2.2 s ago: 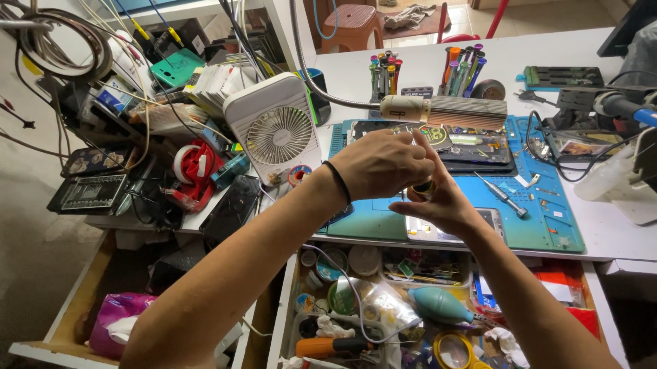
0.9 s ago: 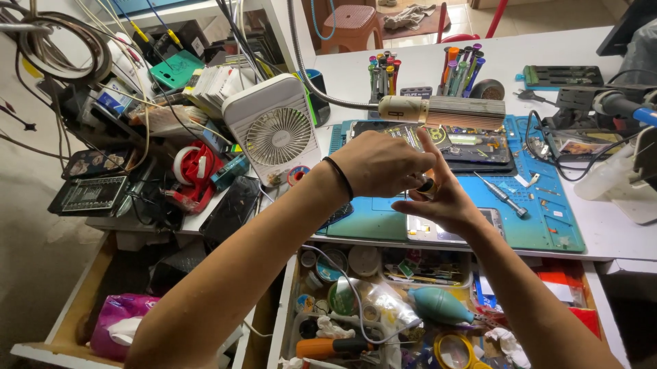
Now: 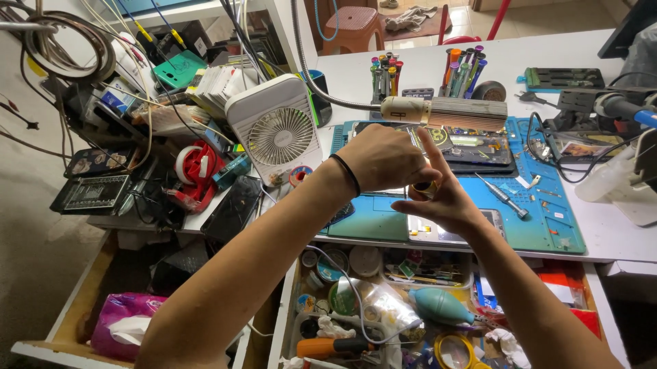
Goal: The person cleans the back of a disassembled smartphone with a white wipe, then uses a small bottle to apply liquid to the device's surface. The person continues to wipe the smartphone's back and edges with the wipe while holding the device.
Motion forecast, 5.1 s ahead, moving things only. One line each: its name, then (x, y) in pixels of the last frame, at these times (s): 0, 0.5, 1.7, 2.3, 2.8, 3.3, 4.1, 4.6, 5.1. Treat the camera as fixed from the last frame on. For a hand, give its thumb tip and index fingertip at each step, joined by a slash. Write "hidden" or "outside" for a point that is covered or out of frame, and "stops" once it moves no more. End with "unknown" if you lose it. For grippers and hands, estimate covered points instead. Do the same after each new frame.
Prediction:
black smartphone display panel: (406, 193) (406, 194) (404, 190) (407, 189) (407, 189) (408, 190) (409, 179) stops
left hand: (428, 171)/(407, 173) (423, 175)/(412, 178) (425, 166)/(397, 168) (419, 169)/(424, 167) (425, 163)/(405, 169) (413, 176)/(440, 146) (369, 157)/(360, 158) (389, 225)/(384, 188) (420, 239)/(406, 175)

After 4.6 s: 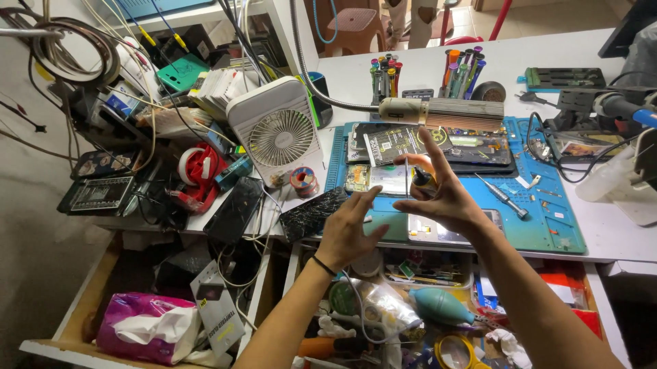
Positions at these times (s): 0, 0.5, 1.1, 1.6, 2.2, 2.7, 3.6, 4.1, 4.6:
yellow and silver glue tube: (423, 181) (423, 179) (514, 246) (523, 243) (503, 301) (525, 276) (541, 258) (532, 250) (531, 261)
black smartphone display panel: (407, 179) (408, 181) (400, 211) stops
left hand: (387, 226)/(383, 189) (418, 239)/(404, 176) (415, 236)/(413, 181) stops
right hand: (398, 212)/(423, 130) (400, 211)/(423, 128) (486, 259)/(517, 196) (497, 251)/(526, 194) (499, 276)/(492, 283) (509, 281)/(529, 275) (532, 261)/(526, 253) (536, 251)/(507, 233) (537, 262)/(517, 270)

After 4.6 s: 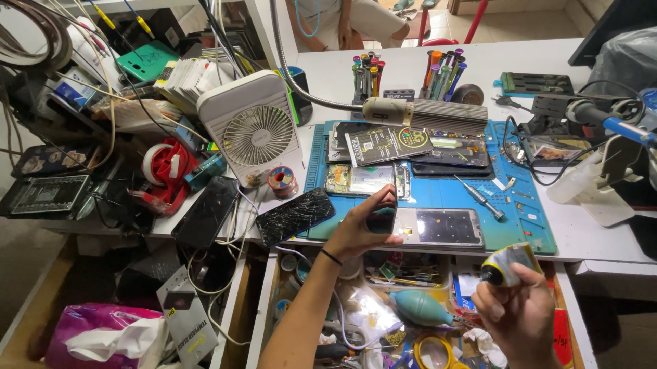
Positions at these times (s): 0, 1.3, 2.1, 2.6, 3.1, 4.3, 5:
yellow and silver glue tube: (511, 265) (521, 262) (495, 241) (446, 224) (428, 219) (417, 222) (423, 221)
right hand: (516, 266)/(498, 274) (513, 255)/(500, 239) (479, 234)/(464, 213) (431, 215)/(426, 205) (417, 215)/(420, 202) (408, 215)/(410, 204) (415, 215)/(417, 205)

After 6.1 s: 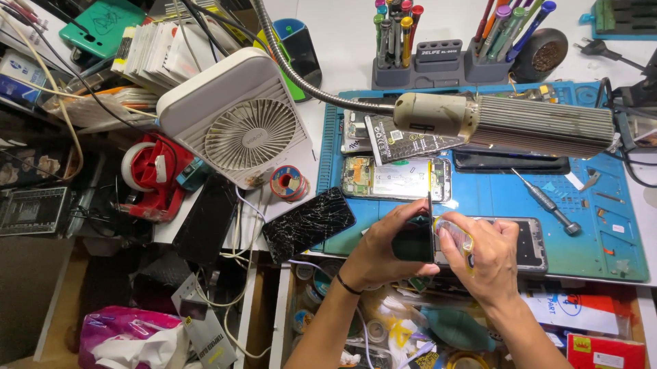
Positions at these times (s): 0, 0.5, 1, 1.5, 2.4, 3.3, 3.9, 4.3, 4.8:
yellow and silver glue tube: (455, 239) (456, 238) (457, 239) (459, 238) (460, 238) (462, 238) (467, 239) stops
right hand: (443, 231)/(445, 218) (444, 230)/(445, 217) (447, 232)/(446, 218) (448, 233)/(448, 217) (449, 233)/(450, 218) (452, 232)/(452, 218) (456, 234)/(457, 218) stops

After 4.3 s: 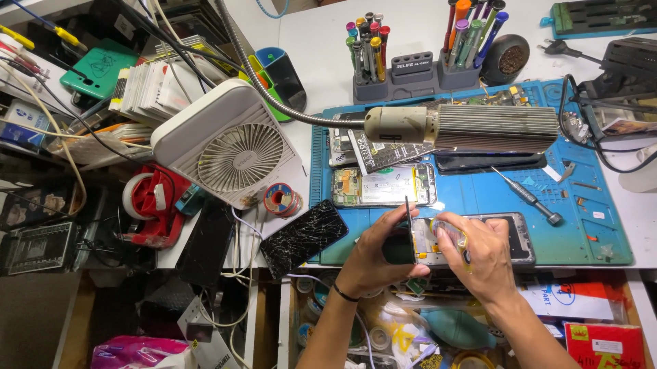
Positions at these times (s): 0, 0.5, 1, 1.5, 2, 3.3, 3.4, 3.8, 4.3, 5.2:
yellow and silver glue tube: (452, 237) (455, 237) (459, 236) (464, 236) (465, 236) (459, 236) (459, 236) (460, 236) (465, 236) (472, 234)
right hand: (441, 234)/(439, 218) (444, 233)/(443, 217) (449, 232)/(448, 217) (453, 234)/(452, 217) (454, 233)/(454, 217) (447, 230)/(448, 218) (446, 232)/(448, 219) (448, 230)/(448, 218) (455, 230)/(452, 216) (462, 232)/(460, 216)

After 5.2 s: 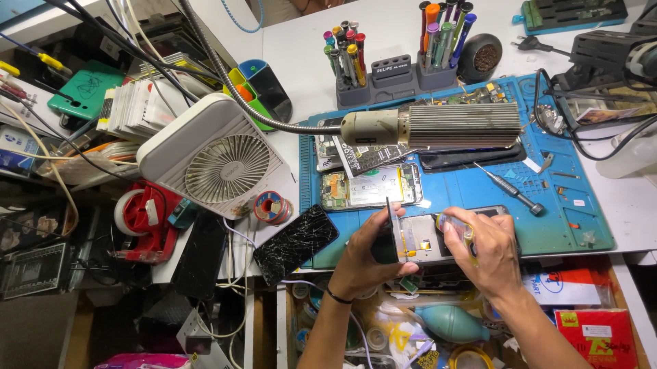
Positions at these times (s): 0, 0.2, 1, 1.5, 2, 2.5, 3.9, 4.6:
yellow and silver glue tube: (457, 230) (457, 230) (462, 230) (463, 229) (466, 229) (468, 229) (474, 230) (474, 231)
right hand: (448, 228)/(444, 213) (447, 227)/(446, 213) (453, 227)/(451, 212) (454, 226)/(455, 214) (457, 225)/(457, 213) (459, 225)/(458, 213) (463, 225)/(463, 212) (464, 225)/(464, 212)

